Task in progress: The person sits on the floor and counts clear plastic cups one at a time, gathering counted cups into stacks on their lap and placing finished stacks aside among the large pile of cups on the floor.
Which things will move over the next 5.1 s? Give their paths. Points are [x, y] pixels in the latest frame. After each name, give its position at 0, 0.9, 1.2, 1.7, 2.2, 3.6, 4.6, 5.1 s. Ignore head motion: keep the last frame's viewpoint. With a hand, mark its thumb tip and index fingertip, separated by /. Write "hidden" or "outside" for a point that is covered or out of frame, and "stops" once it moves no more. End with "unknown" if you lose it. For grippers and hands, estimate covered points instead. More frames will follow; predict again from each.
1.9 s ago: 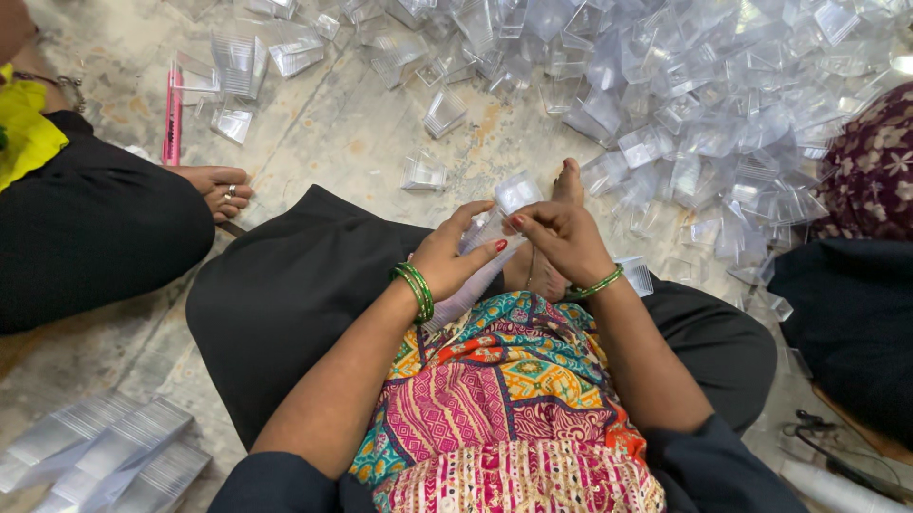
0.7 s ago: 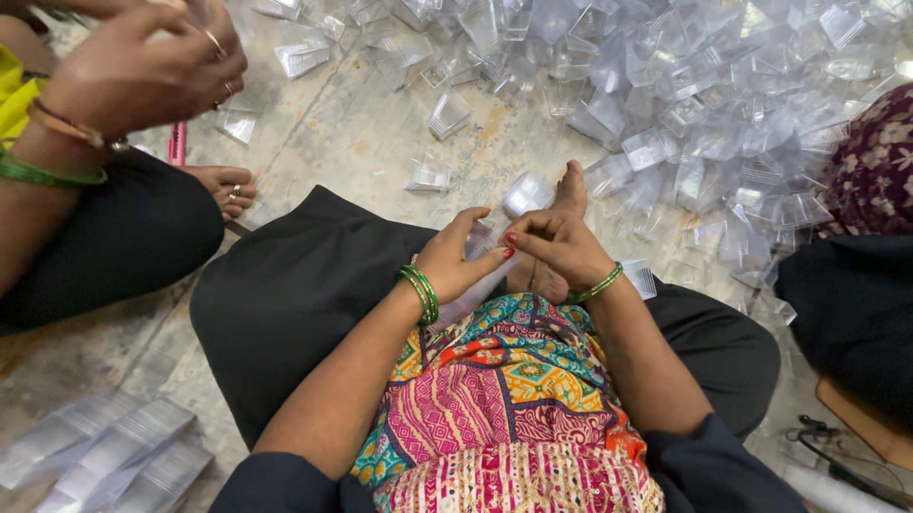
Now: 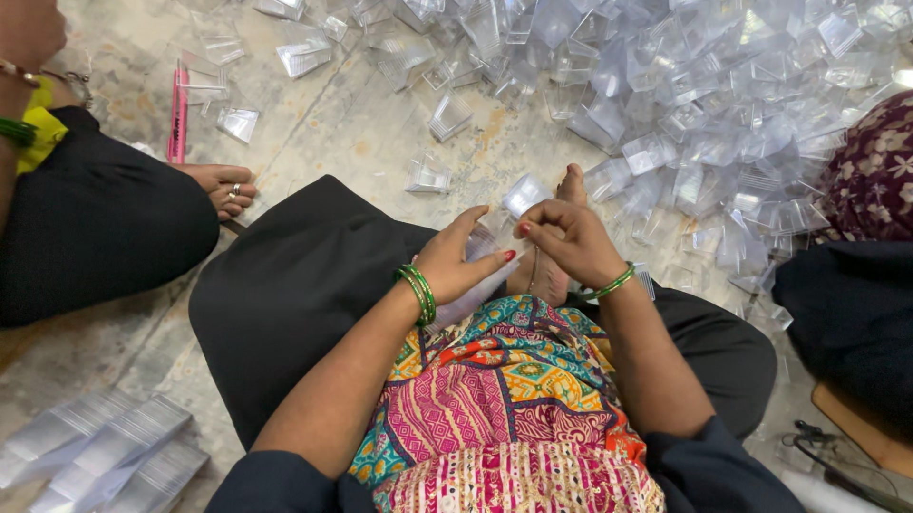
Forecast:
left hand: [505, 257]/[481, 206] [508, 258]/[476, 205] [508, 258]/[475, 207] [511, 257]/[474, 206] [514, 267]/[475, 206] [516, 275]/[471, 204] [511, 272]/[473, 205] [507, 277]/[470, 203]
right hand: [524, 230]/[522, 234] [509, 239]/[505, 239] [520, 226]/[515, 233] [536, 190]/[543, 191] [505, 245]/[497, 252] [505, 248]/[505, 247] [572, 180]/[577, 177] [500, 262]/[497, 262]

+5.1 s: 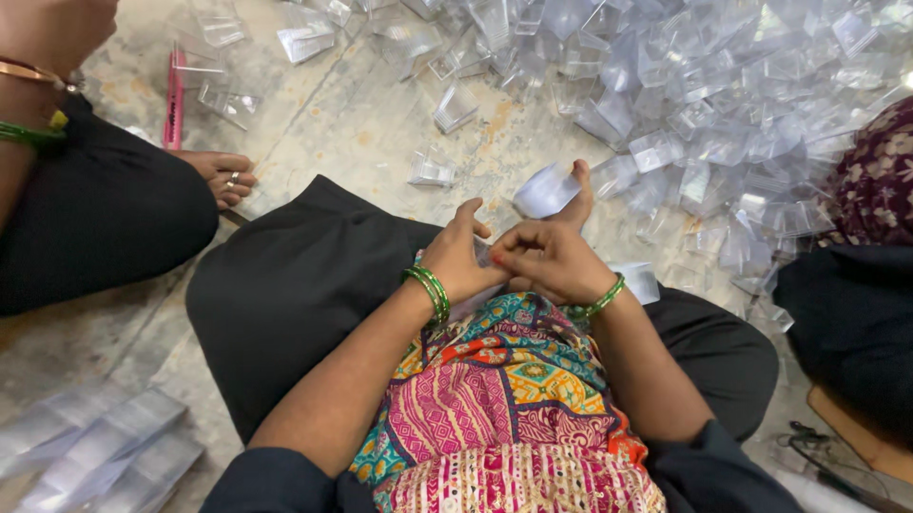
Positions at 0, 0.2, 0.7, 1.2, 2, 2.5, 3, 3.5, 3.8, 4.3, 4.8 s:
left hand: [509, 273]/[472, 197] [512, 275]/[473, 196] [514, 274]/[472, 198] [518, 280]/[471, 198] [510, 273]/[470, 199] [510, 272]/[474, 201] [512, 276]/[475, 202] [516, 249]/[466, 187] [505, 225]/[459, 193] [513, 273]/[472, 205] [486, 286]/[466, 239]
right hand: [502, 258]/[499, 258] [498, 260]/[494, 259] [589, 189]/[592, 187] [528, 220]/[529, 216] [510, 250]/[501, 254] [604, 178]/[605, 177] [535, 205]/[542, 200] [496, 266]/[489, 267] [496, 259]/[492, 263] [502, 274]/[488, 269] [508, 263]/[496, 260]

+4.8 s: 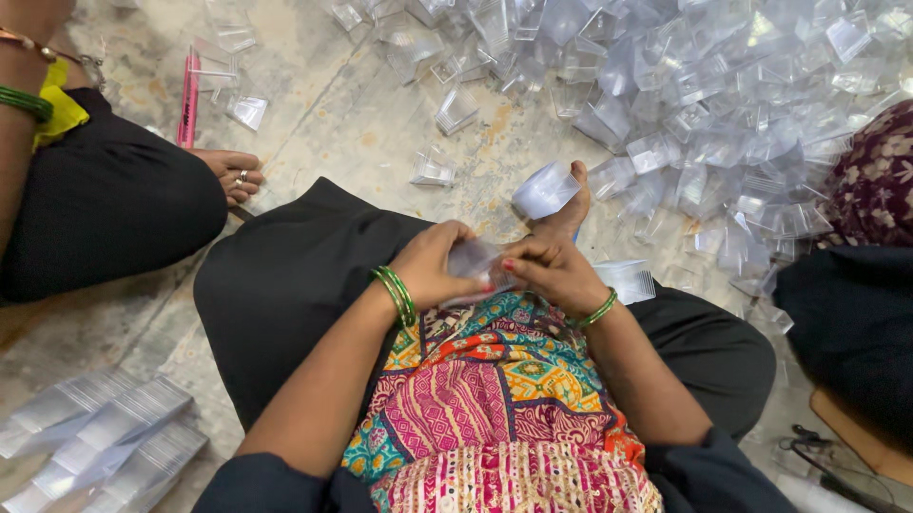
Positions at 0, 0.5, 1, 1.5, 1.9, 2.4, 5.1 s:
stack of clear plastic cups: [475, 268] [479, 269] [477, 269] [472, 254] [478, 256] [478, 259] [476, 235]
left hand: [487, 288]/[468, 241] [491, 240]/[484, 235] [494, 238]/[484, 226] [479, 214]/[471, 205] [486, 221]/[471, 198] [492, 228]/[473, 198] [500, 220]/[458, 188]
right hand: [509, 266]/[497, 262] [518, 243]/[503, 245] [604, 181]/[598, 177] [548, 188]/[553, 180] [509, 234]/[503, 235] [515, 239]/[507, 242] unknown

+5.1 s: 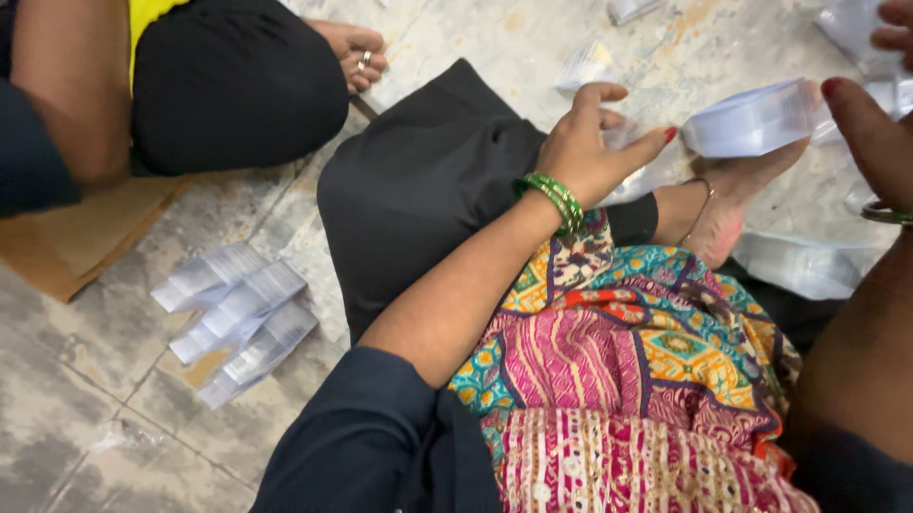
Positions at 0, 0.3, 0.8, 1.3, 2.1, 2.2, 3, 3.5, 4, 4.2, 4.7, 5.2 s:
stack of clear plastic cups: [625, 154] [637, 162] [638, 168] [619, 166] [614, 163] [612, 163] [607, 167] [603, 155] [607, 211] [607, 217] [605, 237] [605, 237]
tall stack of clear plastic cups: [749, 121] [749, 121] [749, 121] [749, 121] [749, 121] [749, 121] [749, 121] [746, 111] [753, 89] [753, 102] [687, 176] [556, 279]
left hand: [664, 140]/[615, 89] [665, 133]/[621, 84] [666, 132]/[631, 86] [657, 134]/[623, 93] [642, 116]/[610, 91] [641, 119]/[609, 93] [643, 124]/[610, 91] [621, 94]/[603, 81] [646, 184]/[644, 158] [644, 262]/[625, 242] [630, 265]/[619, 94] [546, 340]/[497, 154]

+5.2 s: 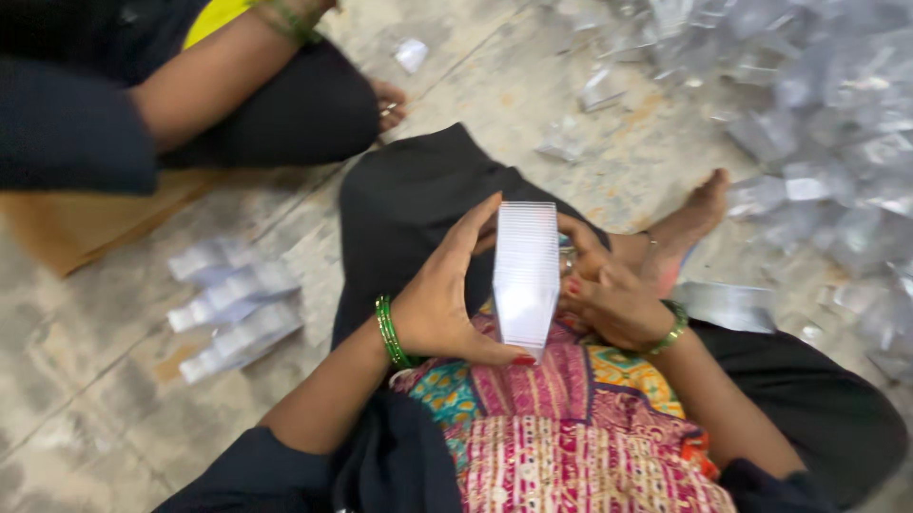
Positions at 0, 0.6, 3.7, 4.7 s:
tall stack of clear plastic cups: [526, 278] [305, 225] [284, 289] [284, 289]
left hand: [514, 358]/[489, 195] [274, 211]/[286, 215] [557, 197]/[560, 190] [599, 232]/[607, 200]
right hand: [563, 282]/[543, 231] [618, 232]/[604, 190] [773, 499]/[827, 445] [870, 112]/[888, 108]

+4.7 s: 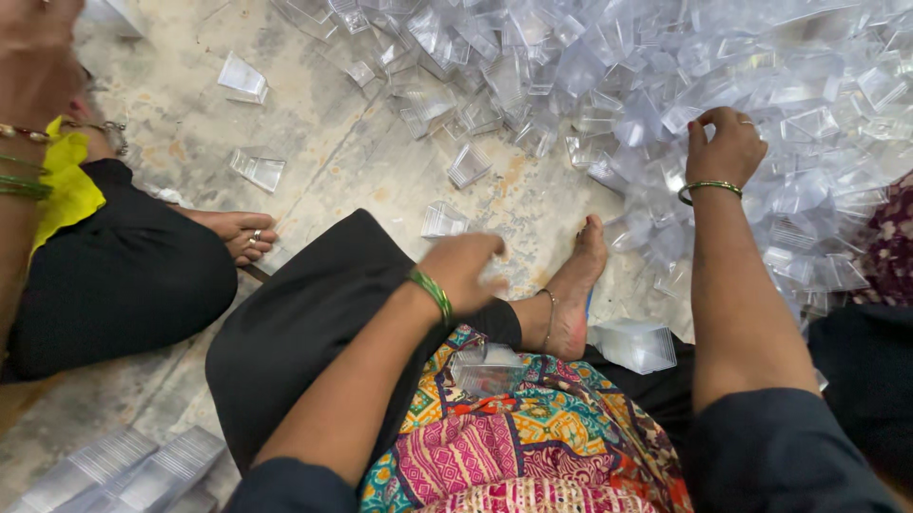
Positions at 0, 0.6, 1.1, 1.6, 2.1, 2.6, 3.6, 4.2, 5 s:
stack of clear plastic cups: [486, 369] [503, 374] [506, 287] [491, 280] [481, 243] [474, 242] [473, 231] [452, 218] [443, 222]
clear plastic cup: [709, 137] [636, 199] [532, 257] hidden hidden hidden hidden hidden hidden
short stack of clear plastic cups: hidden hidden hidden hidden [638, 126] [617, 154] [475, 188] [434, 177] [426, 185]
left hand: [501, 290]/[499, 256] [501, 397]/[515, 353] [520, 282]/[512, 232] [504, 244]/[502, 238] [464, 193]/[496, 202] [453, 184]/[506, 184] [457, 177]/[463, 172] [409, 165]/[414, 174] [401, 174]/[411, 178]
right hand: [693, 123]/[704, 118] [669, 205]/[663, 204] [553, 272]/[552, 267] [544, 225]/[543, 214] [613, 161]/[607, 142] [614, 153]/[630, 152] [516, 238]/[522, 201] [516, 267]/[499, 247] [682, 340]/[716, 317]

